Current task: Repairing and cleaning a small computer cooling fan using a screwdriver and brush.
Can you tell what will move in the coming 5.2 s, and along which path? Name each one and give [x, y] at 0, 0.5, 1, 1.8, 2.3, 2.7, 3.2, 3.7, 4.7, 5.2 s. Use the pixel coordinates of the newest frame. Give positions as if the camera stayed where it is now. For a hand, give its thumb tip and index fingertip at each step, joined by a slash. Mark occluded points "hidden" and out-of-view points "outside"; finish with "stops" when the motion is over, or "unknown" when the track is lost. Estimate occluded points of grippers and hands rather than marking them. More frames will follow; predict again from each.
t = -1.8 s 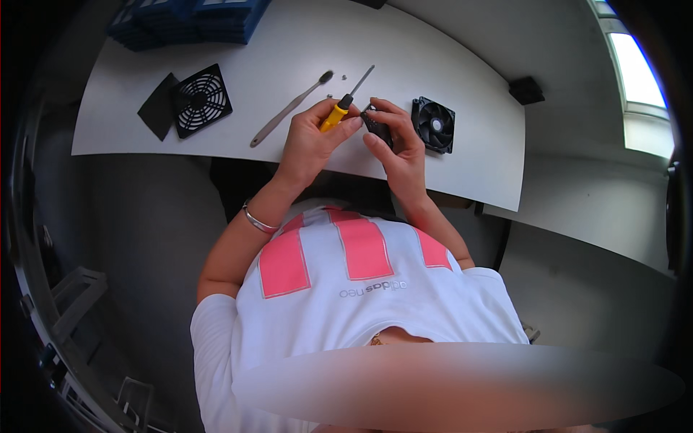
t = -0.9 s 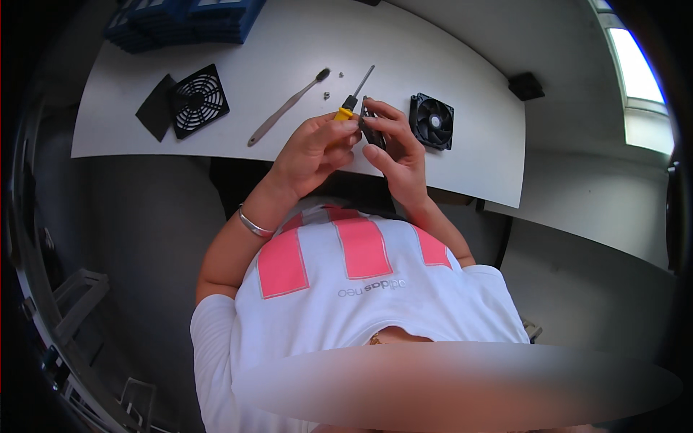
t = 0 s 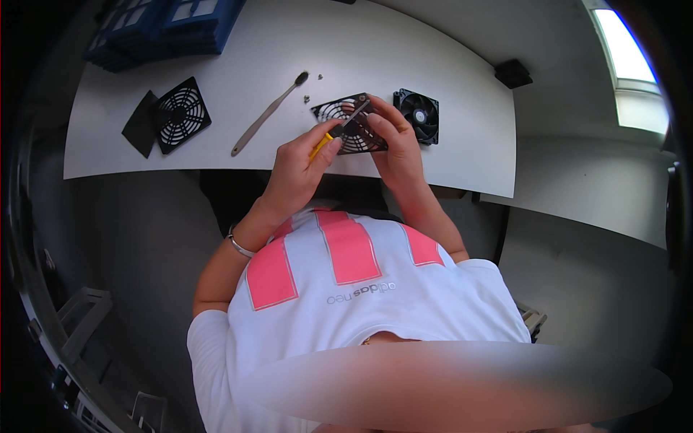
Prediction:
yellow-handled screwdriver: [334, 133] [327, 127] [322, 121] [321, 116] [321, 120] [326, 129] [322, 138] [335, 145] [342, 145] [336, 138]
black square fan grille: [352, 126] [357, 135] [350, 149] [349, 143] [346, 152] [355, 156] [353, 161] [368, 166] [394, 170] [394, 166]
small silver screw: [363, 99] [361, 99] hidden hidden hidden hidden hidden hidden [388, 131] [384, 126]
left hand: [338, 141]/[339, 125] [331, 134]/[334, 120] [319, 125]/[335, 126] [319, 117]/[334, 117] [321, 121]/[335, 121] [327, 133]/[339, 133] [345, 165]/[332, 150] [348, 167]/[344, 148] [335, 153]/[349, 133] [332, 149]/[330, 131]
right hand: [369, 117]/[362, 96] [372, 119]/[365, 99] [356, 150]/[346, 124] [341, 150]/[335, 124] [368, 121]/[339, 125] [364, 136]/[353, 131] [354, 131]/[350, 133] [373, 131]/[366, 147] [397, 126]/[387, 152] [393, 122]/[385, 149]

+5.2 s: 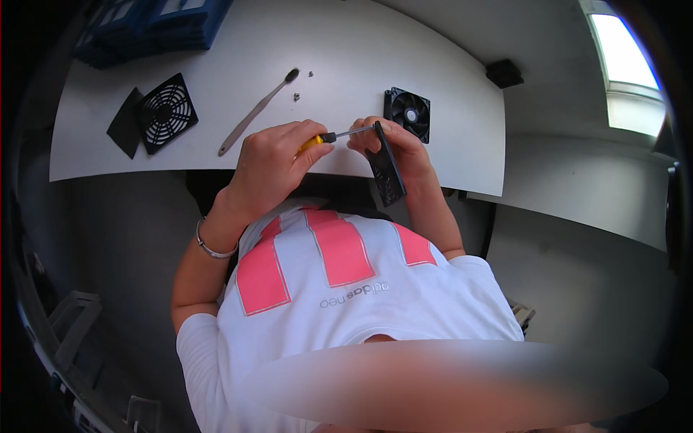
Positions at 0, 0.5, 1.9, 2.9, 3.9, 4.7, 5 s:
yellow-handled screwdriver: [327, 137] [331, 138] [305, 139] [233, 73] stops
gray toothbrush: [259, 108] [259, 108] [259, 108] [268, 99] [260, 103] [326, 146] [334, 145]
black square fan grille: [386, 167] [385, 163] [374, 87] [353, 129] [332, 139] stops
small silver screw: [376, 126] [376, 121] [274, 37] stops
left hand: [322, 149]/[321, 131] [326, 138]/[319, 150] [309, 148]/[301, 137] [249, 127]/[248, 110] [243, 123]/[240, 107] [296, 158]/[312, 142] [302, 162]/[320, 142]
right hand: [385, 122]/[377, 149] [385, 119]/[382, 144] [371, 44]/[355, 50] [377, 122]/[373, 107] [352, 133]/[360, 108] [327, 177]/[332, 159] [327, 175]/[333, 161]

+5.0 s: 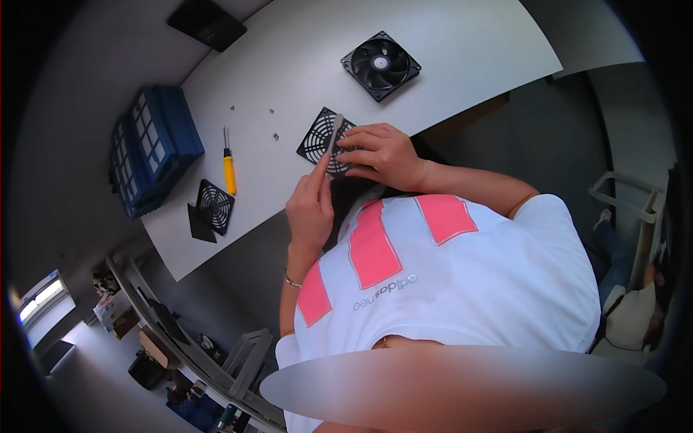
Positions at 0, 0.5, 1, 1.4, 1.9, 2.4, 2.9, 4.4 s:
gray toothbrush: [328, 150] [309, 146] [325, 146] [312, 145] [311, 142] [309, 151] [306, 149] [310, 145]
black computer cooling fan: outside outside outside outside outside outside outside [475, 24]
left hand: [320, 177]/[321, 153] [311, 175]/[312, 152] [320, 172]/[322, 151] [314, 160]/[304, 144] [310, 163]/[303, 149] [307, 170]/[300, 159] [304, 170]/[298, 160] [311, 164]/[304, 153]
right hand: [351, 171]/[345, 159] [351, 172]/[345, 160] [353, 171]/[346, 159] [386, 137]/[355, 112] [409, 31]/outside outside outside [540, 46]/outside

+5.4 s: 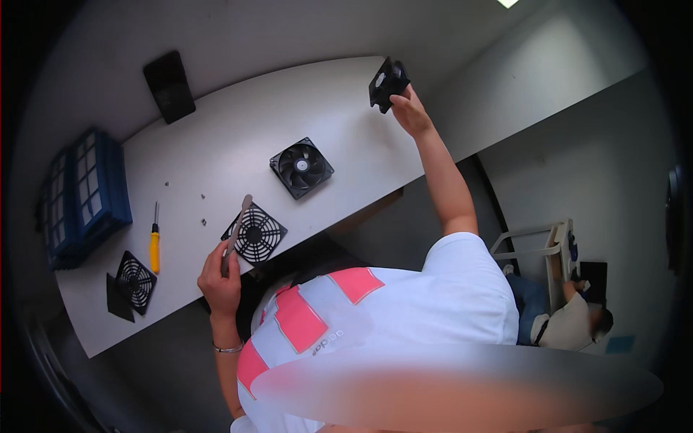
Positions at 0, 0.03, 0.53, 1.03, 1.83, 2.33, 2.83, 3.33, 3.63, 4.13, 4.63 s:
gray toothbrush: [234, 234] [234, 234] [230, 236] [230, 237] [235, 234] [236, 233] [237, 233] [236, 233] [233, 231] [232, 231] [214, 232]
black computer cooling fan: [302, 168] [302, 168] [302, 168] [302, 168] [342, 117] [331, 133] [326, 140] [320, 149] [325, 152] [318, 158] [318, 158]
black computer cooling fan: [389, 84] [390, 83] [385, 49] [373, 47] stops
left hand: [231, 252]/[226, 241] [231, 252]/[226, 241] [229, 255]/[222, 244] [229, 255]/[221, 246] [233, 252]/[226, 242] [234, 250]/[227, 240] [234, 251]/[228, 241] [235, 251]/[225, 237] [233, 250]/[221, 233] [231, 250]/[220, 232] [218, 258]/[208, 242]
right hand: [393, 98]/[387, 72] [391, 95]/[388, 70] [363, 56]/[395, 51] [362, 56]/[402, 52] [372, 99]/[318, 105] [365, 108]/[311, 118] [359, 109]/[302, 124] [343, 117]/[303, 132] [343, 125]/[325, 133] [295, 252]/[256, 199] [275, 264]/[240, 215]

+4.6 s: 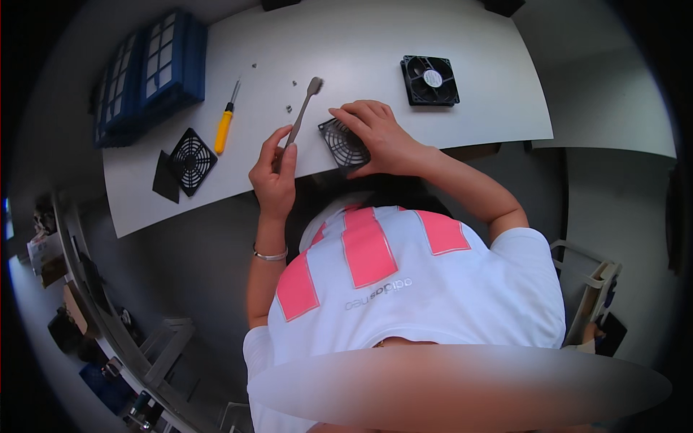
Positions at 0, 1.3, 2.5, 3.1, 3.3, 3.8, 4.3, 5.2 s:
gray toothbrush: [298, 121] [313, 162] [309, 158] [306, 151] [310, 167] [300, 158] [335, 134] [346, 146]
left hand: [294, 149]/[289, 130] [301, 189]/[303, 172] [297, 182]/[298, 163] [297, 173]/[298, 153] [298, 184]/[299, 166] [290, 177]/[292, 158] [322, 158]/[328, 139] [329, 160]/[336, 142]
right hand: [353, 173]/[333, 111] [352, 171]/[338, 113] [352, 170]/[337, 114] [351, 171]/[337, 114] [351, 171]/[337, 114] [372, 162]/[360, 100] [369, 160]/[364, 94] [369, 155]/[362, 89]

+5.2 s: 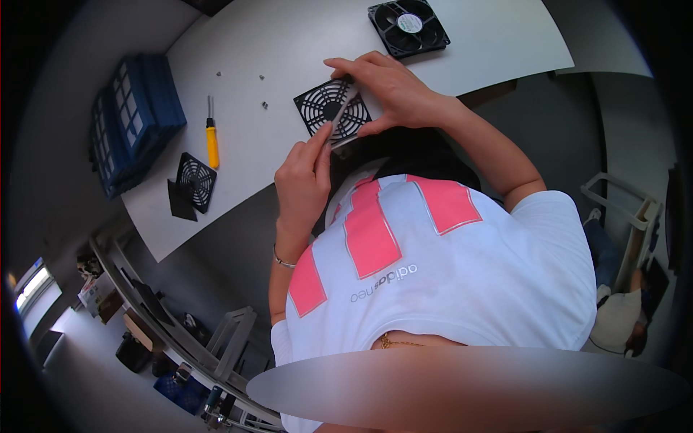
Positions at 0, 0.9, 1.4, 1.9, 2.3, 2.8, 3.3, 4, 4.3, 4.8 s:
gray toothbrush: [334, 124] [339, 147] [340, 146] [338, 151] [343, 146] [334, 148] [319, 121] [322, 125] [312, 131] [298, 139]
left hand: [319, 144]/[322, 124] [329, 167]/[334, 147] [324, 169]/[328, 148] [326, 176]/[330, 153] [327, 170]/[334, 148] [317, 170]/[325, 147] [314, 144]/[318, 117] [309, 154]/[311, 129] [302, 157]/[302, 134] [294, 163]/[293, 141]
right hand: [364, 126]/[328, 61] [366, 126]/[329, 70] [372, 131]/[331, 74] [369, 128]/[332, 76] [368, 129]/[334, 78] [370, 129]/[334, 76] [372, 130]/[334, 77] [370, 130]/[334, 78] [369, 132]/[334, 80] [368, 133]/[337, 89]

